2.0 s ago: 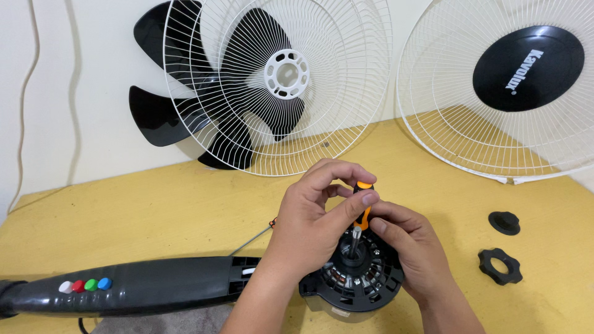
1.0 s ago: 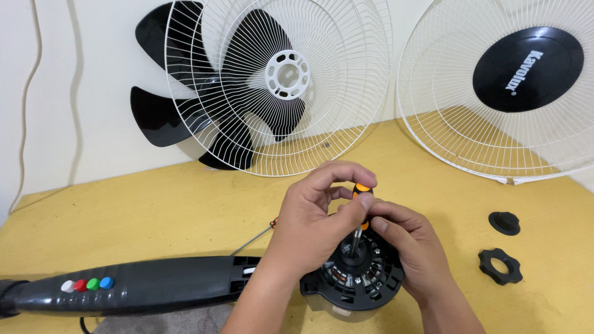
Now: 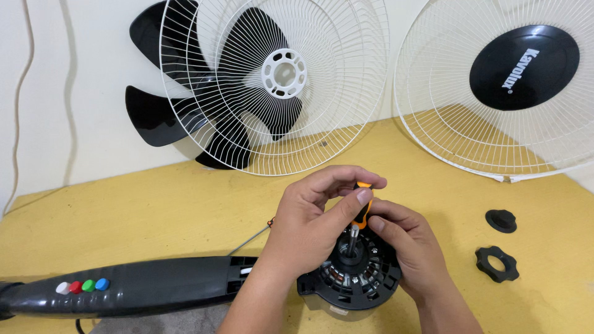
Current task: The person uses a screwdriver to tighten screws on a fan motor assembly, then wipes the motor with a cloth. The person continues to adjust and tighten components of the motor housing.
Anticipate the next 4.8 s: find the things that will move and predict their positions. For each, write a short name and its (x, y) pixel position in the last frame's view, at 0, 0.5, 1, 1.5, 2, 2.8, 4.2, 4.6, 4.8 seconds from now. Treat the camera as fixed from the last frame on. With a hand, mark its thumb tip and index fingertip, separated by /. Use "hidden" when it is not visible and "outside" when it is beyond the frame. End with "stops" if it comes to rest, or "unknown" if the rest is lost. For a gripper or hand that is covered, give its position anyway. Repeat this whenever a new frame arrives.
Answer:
left hand: (364, 196)/(373, 181) (361, 193)/(370, 178) (363, 191)/(370, 176) (366, 195)/(372, 182) (360, 192)/(372, 181) (356, 187)/(370, 179) (362, 191)/(370, 175) stops

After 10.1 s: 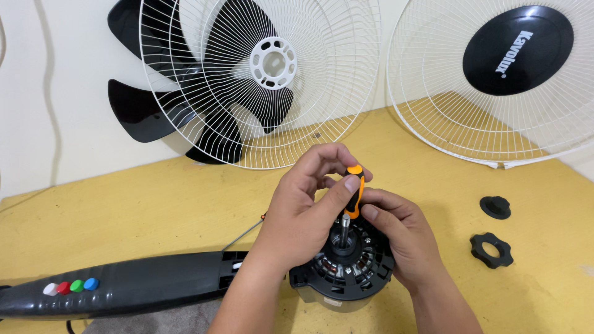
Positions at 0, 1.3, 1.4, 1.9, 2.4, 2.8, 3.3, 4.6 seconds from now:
orange and black screwdriver: (355, 199) (354, 198) (353, 198) (354, 197) (354, 197) (353, 198) (349, 202) (346, 211)
black fan motor on its stand: (343, 264) (342, 263) (341, 263) (342, 263) (341, 263) (341, 264) (340, 266) (329, 277)
left hand: (355, 181)/(355, 162) (356, 180)/(359, 167) (351, 179)/(361, 168) (354, 180)/(361, 164) (355, 182)/(360, 164) (352, 180)/(359, 167) (356, 184)/(359, 170) (313, 216)/(331, 208)
right hand: (368, 210)/(355, 199) (368, 210)/(354, 199) (367, 210)/(354, 199) (367, 210)/(354, 199) (368, 209)/(354, 197) (366, 209)/(353, 199) (366, 214)/(354, 200) (357, 227)/(353, 204)

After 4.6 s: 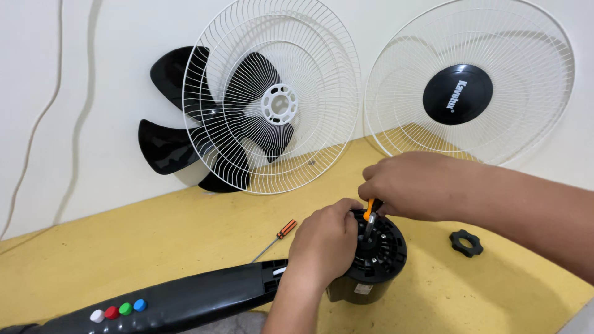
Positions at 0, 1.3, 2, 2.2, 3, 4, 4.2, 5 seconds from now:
orange and black screwdriver: (371, 208) (415, 234) (407, 245) (413, 244) stops
gray cloth: (234, 326) (234, 326) (234, 326) (234, 326) (234, 326) outside outside (489, 276)
left hand: (350, 213)/(357, 209) (351, 211)/(357, 207) (351, 211)/(358, 206) (345, 205)/(352, 200) (362, 279)/(319, 226) (369, 276)/(319, 233) (372, 277)/(328, 236) (358, 256)/(335, 222)
right hand: (382, 218)/(375, 203) (411, 239)/(415, 232) (401, 248)/(404, 228) (418, 250)/(418, 224) (368, 305)/(386, 234) outside (445, 272)/(439, 277) (379, 262)/(375, 235)

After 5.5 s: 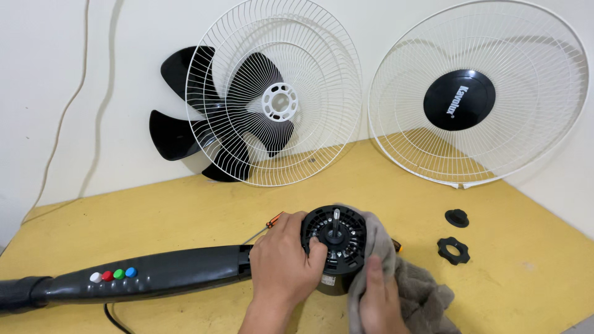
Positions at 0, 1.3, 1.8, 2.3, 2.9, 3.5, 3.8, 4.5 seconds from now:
gray cloth: (404, 283) (371, 267) (369, 237) (387, 237) (377, 256) (378, 254) (376, 253) (351, 247)
left hand: (315, 239)/(306, 220) (317, 236)/(306, 215) (320, 240)/(310, 217) (321, 241)/(309, 217) (317, 243)/(293, 205) (320, 245)/(293, 204) (318, 244)/(291, 204) (316, 241)/(300, 213)
right hand: (376, 259)/(372, 231) (348, 228)/(341, 220) (384, 208)/(369, 208) (419, 191)/(397, 188) (322, 219)/(333, 218) (314, 227)/(324, 225) (310, 222)/(319, 221) (360, 252)/(358, 226)

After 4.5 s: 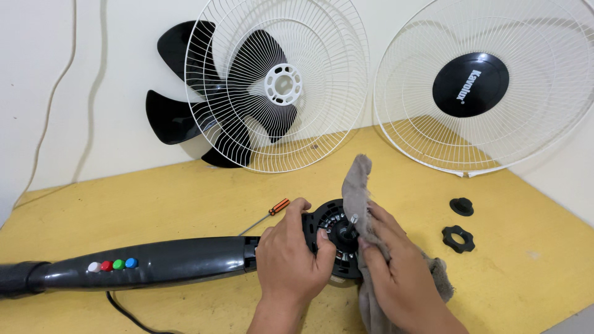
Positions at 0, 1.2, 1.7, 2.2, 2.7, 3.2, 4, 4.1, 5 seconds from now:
gray cloth: (371, 246) (365, 236) (373, 249) (374, 252) (365, 241) (370, 267) (366, 239) (372, 235) (377, 230)
right hand: (369, 245)/(365, 218) (360, 252)/(362, 235) (366, 210)/(346, 213) (370, 206)/(347, 212) (337, 253)/(348, 228) (336, 243)/(332, 215) (350, 249)/(360, 231) (357, 247)/(359, 233) (365, 248)/(366, 220)

